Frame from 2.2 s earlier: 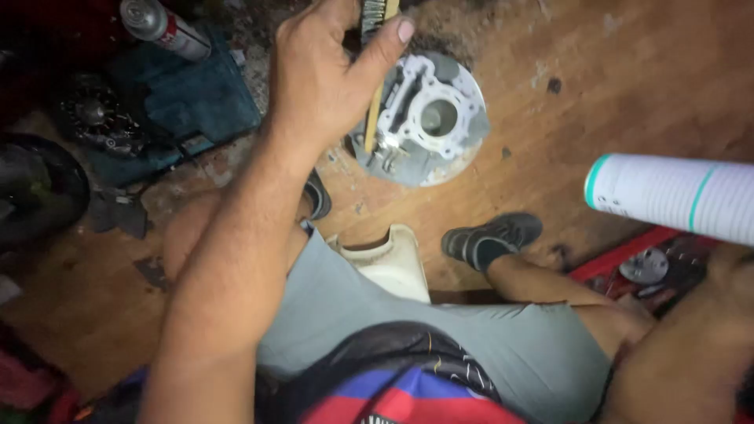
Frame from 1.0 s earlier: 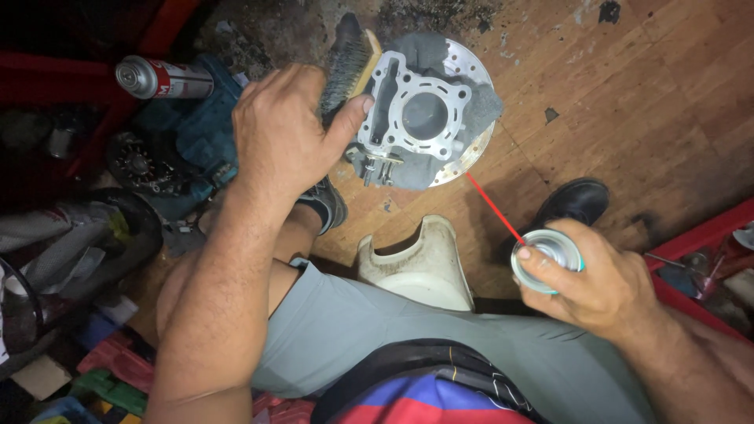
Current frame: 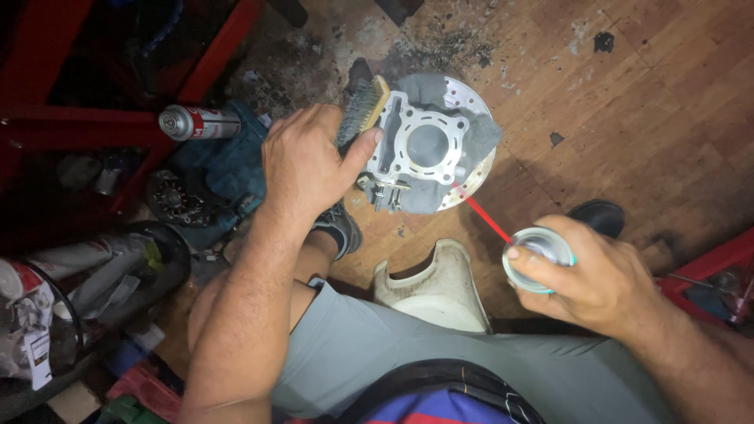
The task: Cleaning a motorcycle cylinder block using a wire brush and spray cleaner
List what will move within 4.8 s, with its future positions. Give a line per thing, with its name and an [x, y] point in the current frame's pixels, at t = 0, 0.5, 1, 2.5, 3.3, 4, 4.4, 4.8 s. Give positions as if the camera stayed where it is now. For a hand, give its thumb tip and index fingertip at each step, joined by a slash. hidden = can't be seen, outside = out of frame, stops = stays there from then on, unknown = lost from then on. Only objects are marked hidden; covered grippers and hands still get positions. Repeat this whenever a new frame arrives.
wooden-handled wire brush: [363, 115] [358, 118] [358, 118] [367, 124] [373, 120] [372, 134] [397, 124] [471, 142]
white and teal spray can with red straw: [538, 260] [535, 255] [519, 258] [581, 242] [582, 236] [598, 150] [565, 169] [560, 165]
left hand: [371, 135]/[337, 133] [369, 135]/[334, 129] [370, 135]/[333, 138] [377, 143]/[341, 147] [379, 140]/[347, 135] [379, 134]/[357, 141] [394, 117]/[386, 117] [466, 138]/[464, 150]
right hand: [529, 280]/[517, 253] [525, 276]/[511, 246] [519, 291]/[494, 253] [570, 271]/[557, 228] [568, 260]/[558, 222] [590, 165]/[634, 112] [566, 180]/[596, 129] [495, 155]/[511, 102]

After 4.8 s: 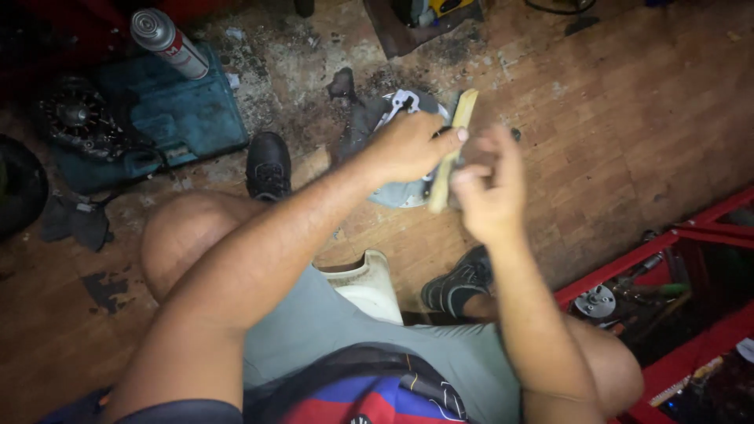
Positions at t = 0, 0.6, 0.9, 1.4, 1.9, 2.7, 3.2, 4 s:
wooden-handled wire brush: [454, 147] [485, 203] [482, 210] [455, 142] [455, 154] [452, 144] [454, 179] [457, 169]
white and teal spray can with red straw: [471, 197] [481, 183] [488, 174] stops
silver motorcycle cylinder block: [404, 112] [421, 141] [425, 148] [424, 145] [425, 145] [425, 144] stops
round brake disc with gray cloth covering: [398, 153] [410, 149] [417, 153] [413, 147] stops
left hand: [458, 141]/[438, 153] [434, 189]/[415, 117] [413, 190]/[436, 119] [427, 184]/[431, 115] [428, 186]/[427, 119] [431, 187]/[427, 117] [431, 194]/[421, 118] [432, 187]/[419, 117]
right hand: [459, 166]/[489, 129] [478, 203]/[497, 179] [475, 207]/[494, 183] [447, 156]/[451, 133] [448, 175]/[451, 149] [447, 165]/[449, 142] [447, 190]/[450, 168] [452, 186]/[453, 163]

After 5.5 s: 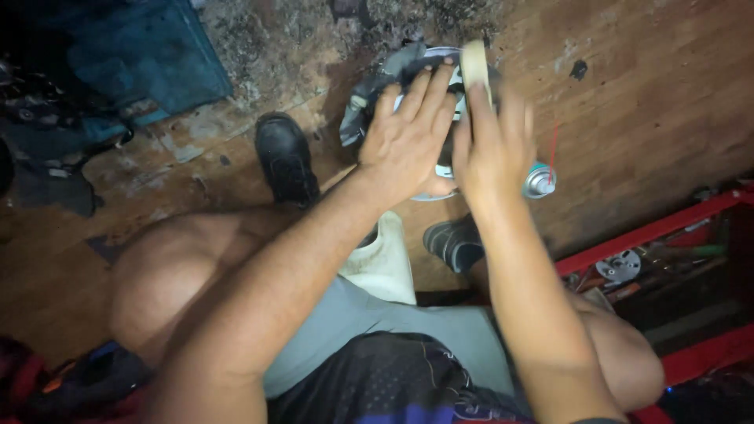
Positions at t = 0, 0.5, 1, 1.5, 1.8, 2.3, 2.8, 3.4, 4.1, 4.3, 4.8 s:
wooden-handled wire brush: [477, 80] [472, 64] [487, 205] [513, 166] [514, 92] [535, 114] [524, 161] [493, 131] [572, 192] [621, 243] outside
silver motorcycle cylinder block: [434, 124] [435, 134] [443, 132] [445, 127] [448, 133] [451, 129] [448, 128] [447, 131] [450, 138] [447, 136] [385, 85]
round brake disc with gray cloth covering: [424, 122] [424, 128] [427, 125] [428, 123] [428, 127] [432, 123] [428, 119] [432, 125] [441, 136] [448, 149] [398, 100]
left hand: [448, 179]/[444, 89] [446, 177]/[441, 90] [445, 185]/[442, 95] [446, 181]/[440, 91] [447, 183]/[443, 93] [447, 182]/[448, 93] [443, 180]/[443, 93] [445, 182]/[446, 94] [442, 189]/[453, 102] [441, 197]/[447, 106] [300, 112]/[332, 141]
right hand: [466, 116]/[473, 82] [463, 101]/[467, 63] [481, 217]/[486, 197] [502, 186]/[515, 165] [506, 116]/[510, 90] [522, 138]/[535, 114] [514, 186]/[526, 160] [482, 151]/[489, 130] [588, 178]/[599, 155] [609, 229]/[666, 209] outside

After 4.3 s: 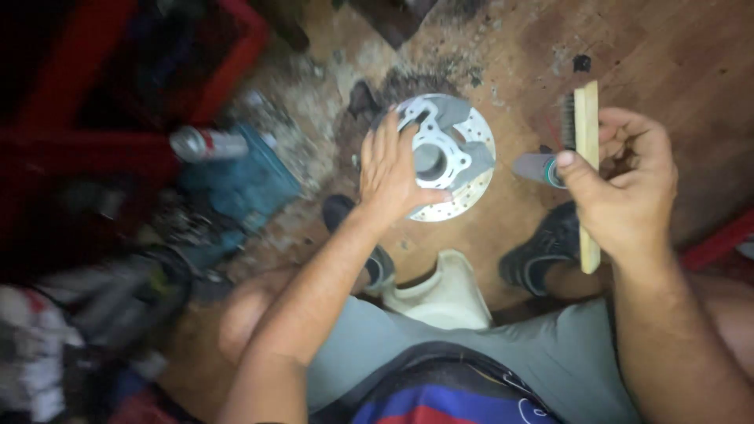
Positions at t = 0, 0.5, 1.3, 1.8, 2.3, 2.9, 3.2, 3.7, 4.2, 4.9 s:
wooden-handled wire brush: [586, 165] [718, 100] [696, 128] [601, 151] [472, 155] [424, 102] [437, 122] [420, 111] [408, 100] [469, 152]
silver motorcycle cylinder block: [424, 148] [387, 138] [405, 153] [458, 163] [461, 129] [436, 134] [438, 131] [437, 138] [436, 137] [448, 133]
round brake disc with gray cloth covering: [432, 158] [404, 145] [419, 163] [454, 172] [444, 139] [425, 146] stops
left hand: [444, 198]/[412, 127] [331, 178]/[359, 191] [362, 152]/[378, 158] [400, 107]/[395, 97] [471, 180]/[431, 117] [457, 179]/[415, 122] [456, 180]/[415, 122] [456, 185]/[418, 126] [456, 181]/[415, 128] [462, 183]/[420, 126]
right hand: [566, 158]/[606, 119] [666, 126]/outside [669, 145]/[739, 89] [585, 174]/[613, 128] [475, 167]/[467, 149] [422, 117]/[419, 99] [430, 136]/[429, 120] [418, 123]/[415, 108] [417, 119]/[403, 92] [470, 167]/[466, 149]

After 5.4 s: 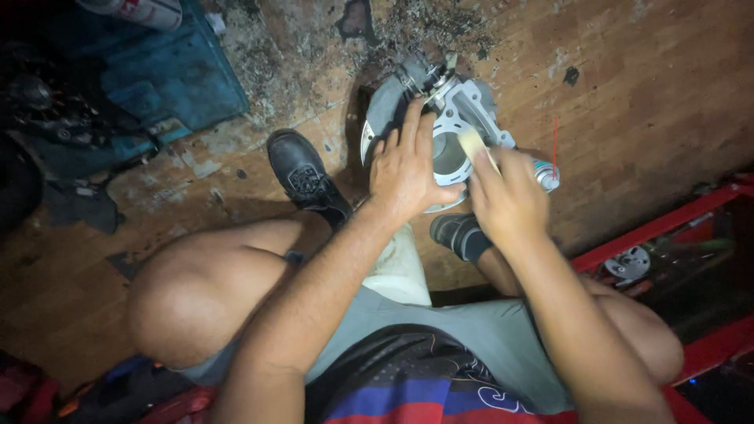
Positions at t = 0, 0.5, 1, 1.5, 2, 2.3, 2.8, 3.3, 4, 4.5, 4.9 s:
wooden-handled wire brush: [478, 155] [470, 121] [452, 98] [456, 90] [452, 88] [469, 140] [453, 107] [438, 92] [489, 169] stops
right hand: [473, 166]/[475, 149] [465, 138]/[466, 120] [448, 113]/[450, 92] [454, 110]/[453, 86] [453, 109]/[453, 81] [465, 158]/[466, 139] [454, 123]/[452, 105] [440, 116]/[438, 84] [488, 187]/[487, 167] [480, 180]/[485, 162] [479, 176]/[481, 157]

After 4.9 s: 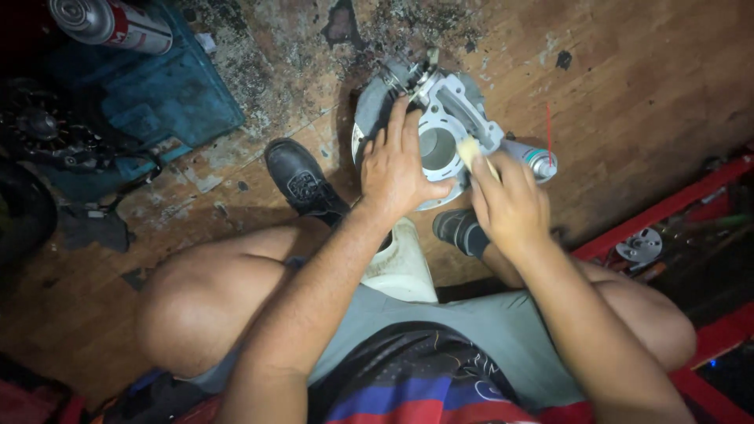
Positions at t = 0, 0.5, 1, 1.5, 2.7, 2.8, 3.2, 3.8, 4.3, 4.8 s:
wooden-handled wire brush: [477, 161] [489, 182] [490, 156] [488, 151] [491, 122] [462, 82] [473, 87] [450, 72] [451, 68] [447, 75]
right hand: [470, 172]/[469, 152] [487, 198]/[486, 179] [488, 178]/[487, 159] [489, 175]/[485, 157] [486, 140]/[485, 121] [465, 102]/[461, 74] [470, 103]/[467, 91] [452, 87]/[446, 70] [459, 91]/[456, 65] [454, 99]/[448, 72]

